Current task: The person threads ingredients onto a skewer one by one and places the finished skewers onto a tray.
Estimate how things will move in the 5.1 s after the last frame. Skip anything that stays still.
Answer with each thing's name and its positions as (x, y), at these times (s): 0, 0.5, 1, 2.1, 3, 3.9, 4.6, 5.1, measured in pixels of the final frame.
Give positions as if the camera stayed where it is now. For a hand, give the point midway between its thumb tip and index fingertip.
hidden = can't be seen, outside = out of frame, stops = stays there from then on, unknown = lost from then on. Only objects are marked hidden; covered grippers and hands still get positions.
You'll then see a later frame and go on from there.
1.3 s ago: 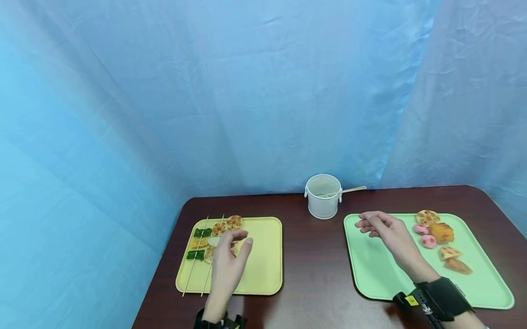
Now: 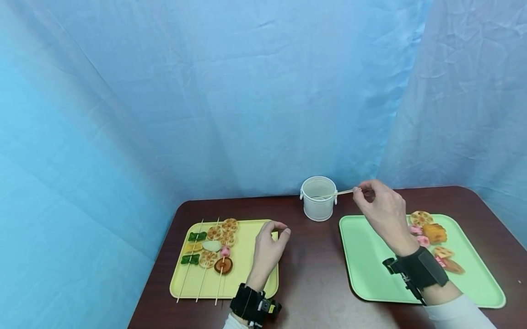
bamboo skewer: (336, 194) (345, 189) (373, 180) (298, 216) (286, 219) (289, 223) (287, 228) (288, 232)
left hand: (289, 228) (288, 230) (290, 230) (307, 221) (301, 221) (297, 233) (292, 239) (292, 242)
right hand: (358, 189) (368, 182) (412, 181) (353, 221) (353, 223) (407, 215) (414, 237) (414, 237)

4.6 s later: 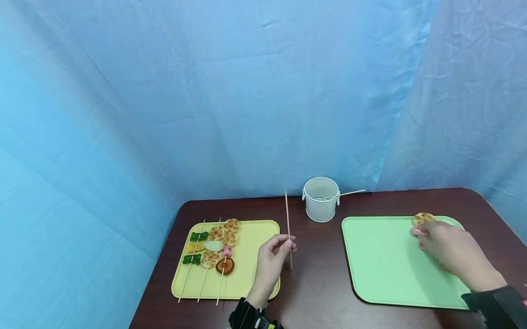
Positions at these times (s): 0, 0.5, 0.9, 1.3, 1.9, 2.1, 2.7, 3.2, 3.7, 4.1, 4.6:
bamboo skewer: (289, 228) (291, 232) (292, 234) (295, 234) (312, 242) (317, 246) (323, 251) (324, 251) (323, 253) (325, 247) (326, 244)
pink meatball: (422, 245) (421, 243) (417, 240) (412, 236) (383, 220) (381, 217) (364, 218) (359, 219) (353, 220) (343, 225) (331, 235)
left hand: (294, 239) (295, 243) (294, 244) (297, 245) (307, 255) (310, 259) (313, 263) (314, 265) (316, 266) (319, 261) (321, 257)
right hand: (418, 239) (418, 239) (420, 243) (406, 230) (384, 218) (381, 215) (367, 215) (362, 217) (353, 216) (344, 222) (333, 232)

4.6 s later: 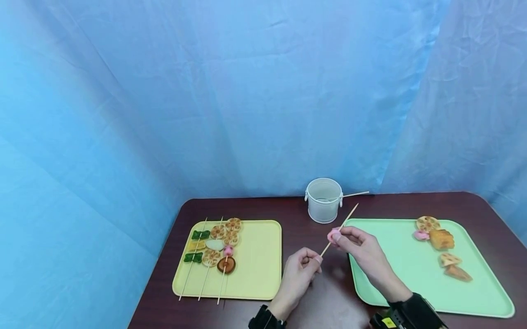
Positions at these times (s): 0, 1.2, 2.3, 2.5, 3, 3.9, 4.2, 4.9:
pink meatball: (334, 236) (326, 248) (316, 254) (315, 254) (315, 256) (316, 257) (315, 258) (318, 261)
pink meatball: (422, 235) (422, 235) hidden hidden hidden (411, 223) (403, 221) (383, 220)
left hand: (323, 259) (323, 258) (313, 263) (312, 264) (312, 265) (313, 265) (313, 266) (316, 269)
right hand: (335, 233) (327, 244) (410, 223) (412, 226) (415, 232) (408, 224) (398, 218) (385, 218)

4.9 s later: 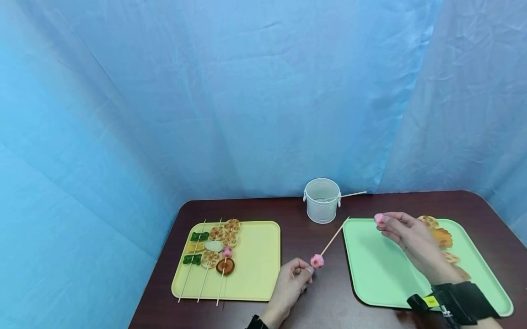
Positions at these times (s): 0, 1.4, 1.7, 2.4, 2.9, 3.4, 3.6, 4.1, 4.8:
bamboo skewer: (324, 251) (330, 258) (331, 257) (331, 256) (333, 254) (336, 252) (334, 250) (332, 247) (325, 249)
pink meatball: (317, 261) (323, 267) (324, 267) (324, 265) (326, 263) (330, 261) (328, 259) (328, 255) (321, 257)
pink meatball: (380, 219) (361, 224) (357, 228) (349, 234) (348, 236) (349, 230) (346, 228) (334, 241) (328, 243)
left hand: (314, 270) (319, 276) (320, 276) (322, 273) (323, 273) (327, 269) (326, 268) (327, 264) (319, 266)
right hand: (383, 217) (363, 220) (358, 223) (350, 232) (348, 234) (350, 227) (346, 226) (335, 235) (372, 224)

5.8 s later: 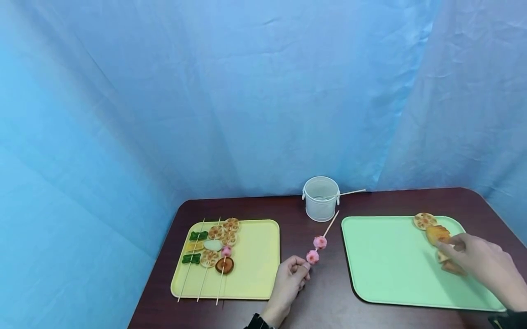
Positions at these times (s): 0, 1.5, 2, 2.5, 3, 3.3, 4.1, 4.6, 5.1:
bamboo skewer: (316, 249) (319, 251) (319, 253) (325, 257) (326, 258) (327, 256) (325, 250) (292, 241) (255, 247)
pink meatball: (312, 258) (315, 258) (316, 259) (323, 264) (325, 266) (325, 264) (321, 257) (289, 248) (257, 251)
pink meatball: (319, 242) (322, 243) (324, 245) (332, 250) (335, 252) (334, 250) (329, 243) (295, 234) (258, 236)
brown chicken wing piece: (450, 268) (435, 241) (393, 230) (368, 221) (361, 221) (358, 225) (338, 234) (302, 224) (260, 225)
left hand: (310, 265) (313, 267) (314, 268) (320, 272) (322, 274) (322, 273) (318, 266) (288, 257) (258, 260)
right hand: (443, 246) (420, 239) (384, 226) (369, 216) (363, 216) (358, 219) (346, 225) (364, 222) (369, 222)

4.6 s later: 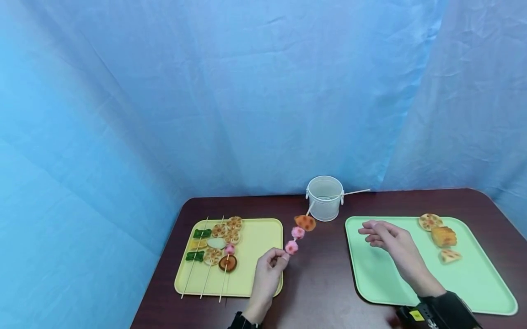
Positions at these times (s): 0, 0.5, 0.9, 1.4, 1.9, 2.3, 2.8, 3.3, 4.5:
bamboo skewer: (295, 240) (258, 246) (251, 252) (247, 253) (242, 253) stops
bamboo skewer: (343, 194) (343, 194) (343, 194) (343, 194) (343, 194) (343, 194) (343, 194) (343, 194) (309, 218)
pink meatball: (291, 248) (259, 250) (251, 255) (248, 257) (245, 256) stops
pink meatball: (298, 233) (261, 235) (252, 242) (251, 244) stops
brown chicken wing piece: (306, 223) (263, 224) (255, 232) (254, 234) stops
left hand: (291, 256) (261, 259) (252, 264) (250, 265) (270, 253) (299, 236) (302, 234) (302, 236) (306, 224)
right hand: (368, 222) (373, 222) (377, 223) (378, 224) (383, 225) (381, 222) (367, 195) (367, 191) (357, 229)

